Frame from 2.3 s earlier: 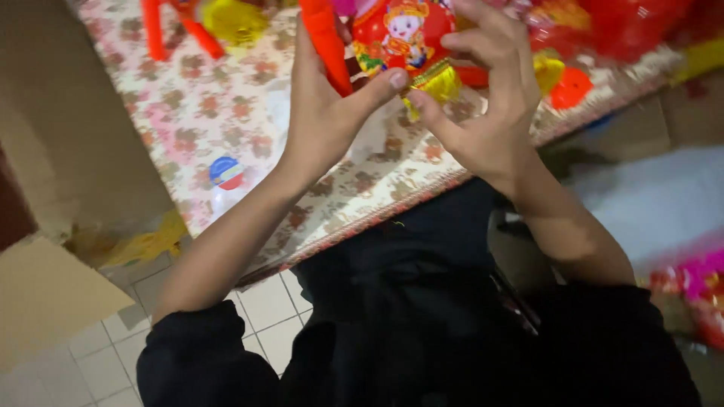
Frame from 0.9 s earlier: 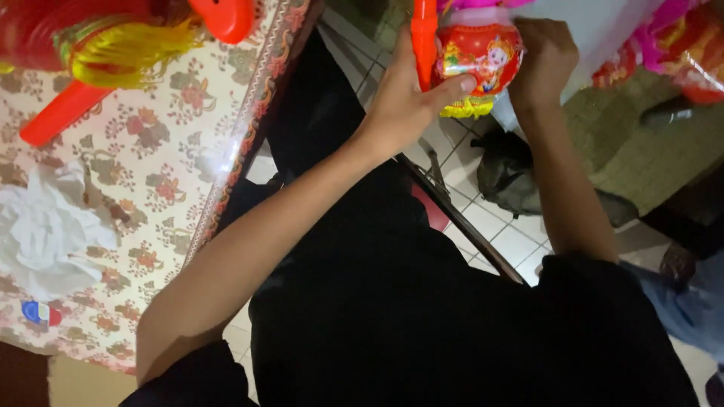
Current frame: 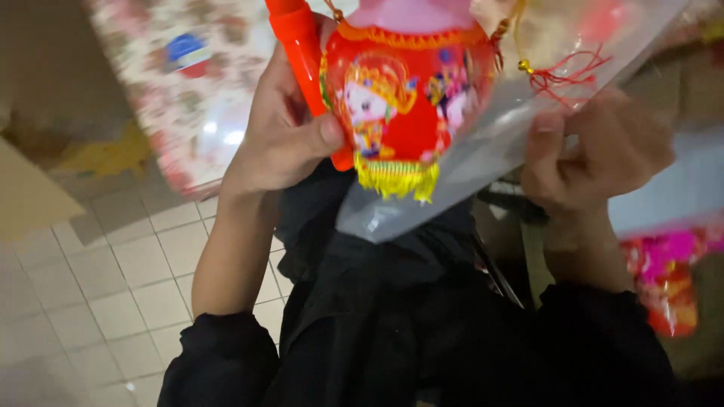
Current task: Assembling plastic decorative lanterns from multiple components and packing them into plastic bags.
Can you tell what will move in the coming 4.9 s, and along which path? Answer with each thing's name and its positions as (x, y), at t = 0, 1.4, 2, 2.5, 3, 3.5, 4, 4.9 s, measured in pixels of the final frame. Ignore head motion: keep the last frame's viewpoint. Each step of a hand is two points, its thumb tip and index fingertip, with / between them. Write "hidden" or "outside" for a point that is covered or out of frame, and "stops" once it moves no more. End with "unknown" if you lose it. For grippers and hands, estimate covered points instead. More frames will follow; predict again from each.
red lantern with pink roof and orange handle: (405, 90) outside outside outside (306, 39) (320, 8) (311, 25) (318, 127)
clear plastic bag: (503, 124) (242, 112) (276, 121) (292, 115) (339, 100) (314, 75) (315, 88) (331, 109)
left hand: (335, 133)/(345, 59) (208, 38)/outside outside (275, 27)/(258, 25) (281, 114)/(250, 85) (280, 97)/(148, 88) (270, 141)/(168, 123) (208, 124)/(114, 148)
right hand: (556, 108)/(566, 151) (289, 38)/(305, 60) (283, 15)/(274, 12) outside/(321, 18) outside (386, 66)/(414, 8) (382, 69)/(428, 43) (456, 129)/(509, 74)

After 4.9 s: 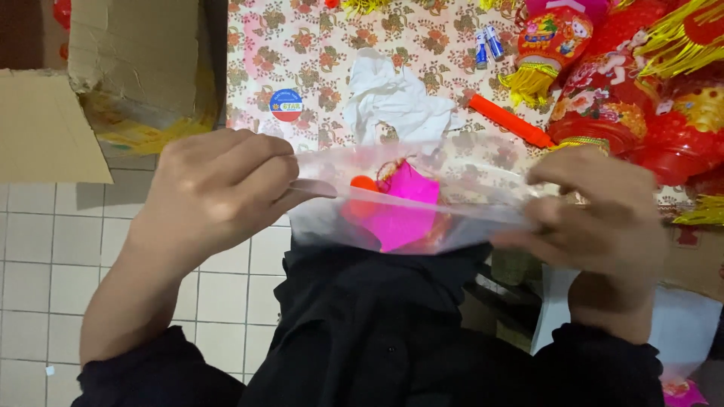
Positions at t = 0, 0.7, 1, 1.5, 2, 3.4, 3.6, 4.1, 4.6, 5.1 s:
red lantern with pink roof and orange handle: (399, 209) (327, 252) (338, 249) (419, 225) (412, 179) (444, 87) (458, 99) (488, 50) (444, 74) (468, 45)
clear plastic bag: (409, 198) (359, 172) (369, 151) (427, 121) (399, 102) (449, 20) (453, 45) (484, 30) (428, 39) (457, 13)
left hand: (338, 188)/(276, 185) (218, 113)/(205, 38) (195, 32)/(183, 18) (359, 175)/(363, 104) (358, 104)/(359, 103) (328, 77)/(302, 4) (321, 74)/(308, 34) (328, 4)/outside outside (375, 14)/outside
right hand: (490, 240)/(538, 215) (520, 217)/(556, 139) (570, 131)/(569, 136) (641, 7)/(623, 17) (474, 115)/(466, 116) (566, 108)/(595, 77) (592, 100)/(647, 55) (634, 30)/(637, 26) (496, 71)/(528, 20) (534, 18)/outside

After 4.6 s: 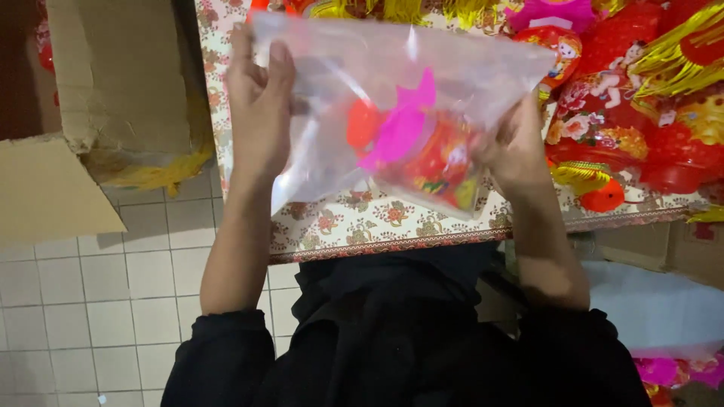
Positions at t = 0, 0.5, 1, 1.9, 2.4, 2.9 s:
red lantern with pink roof and orange handle: (423, 146) (445, 109) (454, 107) outside outside outside
clear plastic bag: (402, 113) (429, 79) (431, 84) outside outside outside
left hand: (280, 42)/(282, 50) (345, 87)/(318, 29) (364, 119)/(353, 53) outside outside outside
right hand: (475, 138)/(506, 66) (507, 93)/(517, 43) (531, 102)/(530, 65) outside unknown

